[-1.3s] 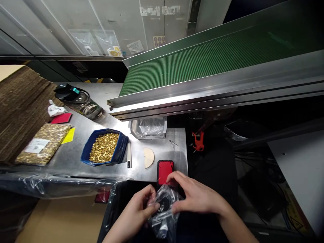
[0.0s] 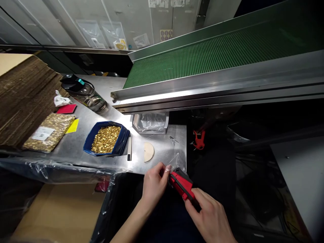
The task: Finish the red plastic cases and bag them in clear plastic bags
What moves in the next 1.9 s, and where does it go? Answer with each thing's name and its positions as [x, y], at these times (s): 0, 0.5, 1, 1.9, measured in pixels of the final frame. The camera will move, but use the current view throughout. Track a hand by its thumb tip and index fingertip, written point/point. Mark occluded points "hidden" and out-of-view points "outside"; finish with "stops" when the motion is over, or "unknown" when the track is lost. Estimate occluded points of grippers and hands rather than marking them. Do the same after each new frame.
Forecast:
clear plastic bag: [173, 169] [184, 168] [172, 165] [173, 177]
red plastic case with black trim: [182, 184] [190, 178] [176, 170] [174, 179]
left hand: [169, 166]/[164, 177] [176, 174]/[178, 176] [168, 167]/[169, 170] [158, 174]/[152, 186]
right hand: [189, 197]/[188, 200] [190, 183]/[192, 190] [175, 175]/[175, 177] [200, 186]/[188, 186]

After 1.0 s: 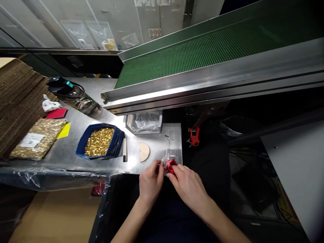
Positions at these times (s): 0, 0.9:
clear plastic bag: [168, 163] [167, 174]
red plastic case with black trim: [172, 167] [168, 176]
left hand: [163, 165]/[164, 167] [152, 173]/[147, 185]
right hand: [170, 173]/[171, 174] [194, 180]/[182, 182]

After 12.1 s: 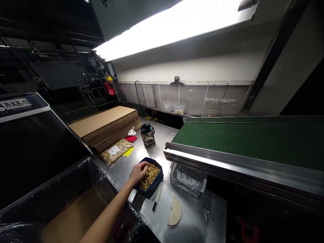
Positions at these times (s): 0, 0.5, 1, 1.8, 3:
small brass insert: hidden [144, 162] [188, 215] outside outside
left hand: [151, 165]/[149, 167] [147, 161]/[146, 163] [188, 211]/[192, 217] outside outside

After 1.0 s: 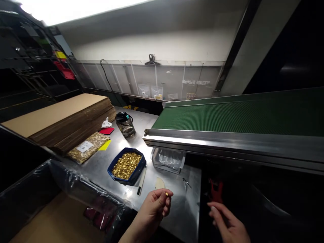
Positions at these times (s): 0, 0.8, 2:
small brass insert: [167, 194] [192, 214] [200, 221]
left hand: [166, 191]/[171, 195] [195, 213]/[200, 224] [194, 223]/[199, 225]

